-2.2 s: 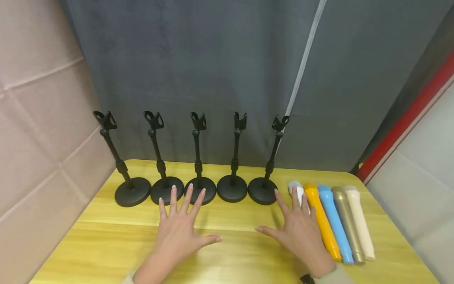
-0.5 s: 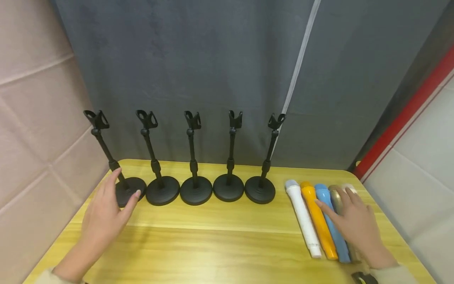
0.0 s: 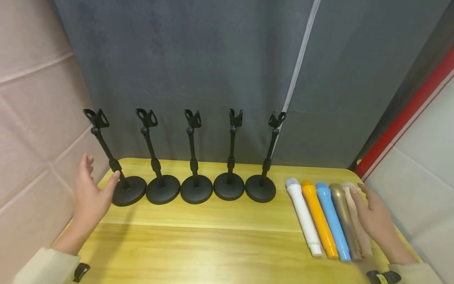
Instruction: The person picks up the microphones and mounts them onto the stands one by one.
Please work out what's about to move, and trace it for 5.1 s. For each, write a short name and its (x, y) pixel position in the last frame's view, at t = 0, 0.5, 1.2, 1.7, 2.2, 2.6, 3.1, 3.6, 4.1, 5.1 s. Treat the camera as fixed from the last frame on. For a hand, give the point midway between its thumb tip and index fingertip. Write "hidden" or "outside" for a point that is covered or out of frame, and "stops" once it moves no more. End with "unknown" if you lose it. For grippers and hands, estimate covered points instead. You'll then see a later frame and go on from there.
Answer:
black microphone stand: (114, 164) (114, 164) (117, 166) (117, 167) (118, 167) (118, 167) (115, 168) (113, 169) (137, 175) (213, 193)
cream microphone: (357, 219) (357, 219) (357, 219) (357, 219) (347, 210) (349, 211) (362, 211) (363, 204) (341, 178) (326, 204)
left hand: (96, 163) (99, 155) (106, 151) (112, 157) (112, 158) (113, 158) (110, 158) (108, 158) (134, 165) (219, 197)
right hand: (361, 187) (377, 195) (374, 206) unknown

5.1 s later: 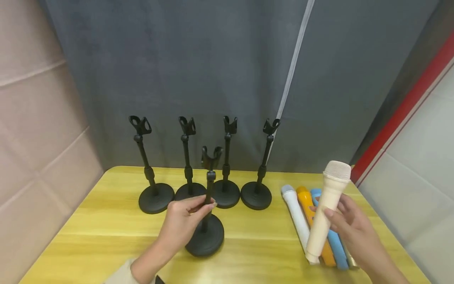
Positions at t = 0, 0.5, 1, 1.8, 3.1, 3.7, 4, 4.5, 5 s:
black microphone stand: (208, 200) (238, 210) stops
cream microphone: (325, 211) (310, 205) (298, 200) (284, 169) (252, 147) (248, 150) (249, 149) (252, 154) (250, 152)
left hand: (214, 205) (244, 215) (247, 217) stops
right hand: (326, 201) (310, 199) (296, 196) (277, 169) (240, 148) (233, 154) (233, 154) (231, 159) (235, 164)

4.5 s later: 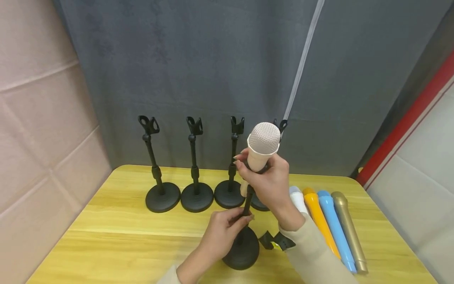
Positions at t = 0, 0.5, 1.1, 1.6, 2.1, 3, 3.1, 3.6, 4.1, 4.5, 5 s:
left hand: (254, 220) (253, 218) (253, 218) (253, 216) (254, 217) (251, 222) (251, 223) (251, 229) stops
right hand: (239, 160) (242, 164) (250, 208) (235, 233) (235, 249) stops

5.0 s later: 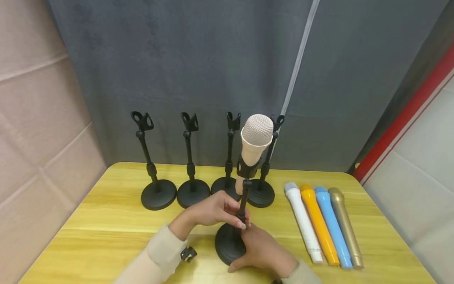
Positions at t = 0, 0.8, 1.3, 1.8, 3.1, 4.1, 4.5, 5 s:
cream microphone: (253, 151) (253, 151) (253, 151) (253, 151) (253, 151) (253, 151) (249, 182) (249, 182)
left hand: (246, 227) (248, 225) (250, 223) (250, 221) (252, 217) (248, 226) (247, 227) (250, 219)

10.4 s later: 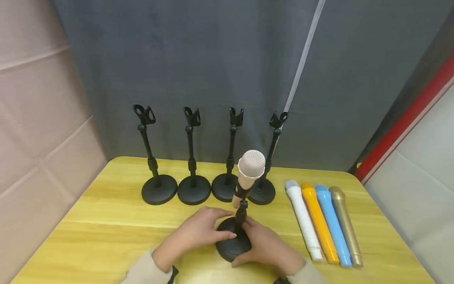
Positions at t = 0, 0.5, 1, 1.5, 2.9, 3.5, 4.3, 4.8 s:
black microphone stand: (240, 215) (241, 216) (236, 216) (214, 216) (125, 215) (99, 202) (99, 178) (105, 168)
cream microphone: (247, 177) (248, 178) (242, 178) (216, 177) (113, 174) (85, 164) (89, 143) (97, 136)
left hand: (235, 228) (236, 247) (231, 247) (212, 249) (134, 250) (110, 238) (107, 213) (111, 201)
right hand: (231, 241) (239, 243) (234, 245) (215, 245) (133, 247) (111, 238) (110, 213) (112, 201)

